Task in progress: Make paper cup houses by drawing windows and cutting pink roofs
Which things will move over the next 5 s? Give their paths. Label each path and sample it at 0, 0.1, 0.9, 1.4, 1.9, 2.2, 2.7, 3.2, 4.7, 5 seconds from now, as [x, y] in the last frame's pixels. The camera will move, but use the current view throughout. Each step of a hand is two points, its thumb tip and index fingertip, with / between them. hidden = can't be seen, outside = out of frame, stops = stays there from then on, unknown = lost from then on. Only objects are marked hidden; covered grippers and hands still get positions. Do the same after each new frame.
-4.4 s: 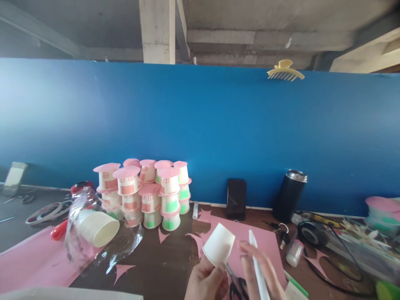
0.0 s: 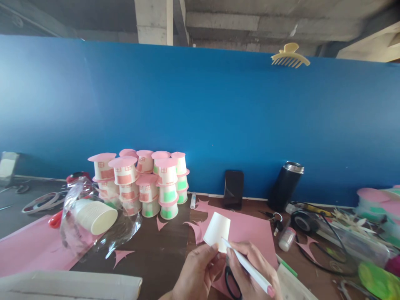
left hand: [219, 243]/[217, 252] [219, 244]/[217, 252] [219, 244]/[219, 253] [218, 242]/[222, 248] [217, 242]/[220, 248] [217, 242]/[218, 249] [208, 240]/[209, 243] [208, 240]/[210, 242] [216, 243]/[216, 246] [216, 244]/[217, 247]
right hand: [232, 255]/[229, 249] [232, 255]/[229, 249] [232, 253]/[229, 250] [232, 255]/[229, 253] [230, 258]/[227, 256] [228, 261]/[225, 260] [237, 256]/[232, 250] stops

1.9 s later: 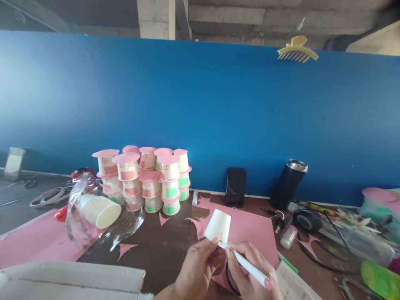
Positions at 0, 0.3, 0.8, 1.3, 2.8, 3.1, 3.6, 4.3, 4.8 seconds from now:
left hand: [219, 238]/[222, 244] [219, 238]/[220, 245] [210, 236]/[211, 238] [210, 236]/[211, 238] [217, 239]/[218, 241] stops

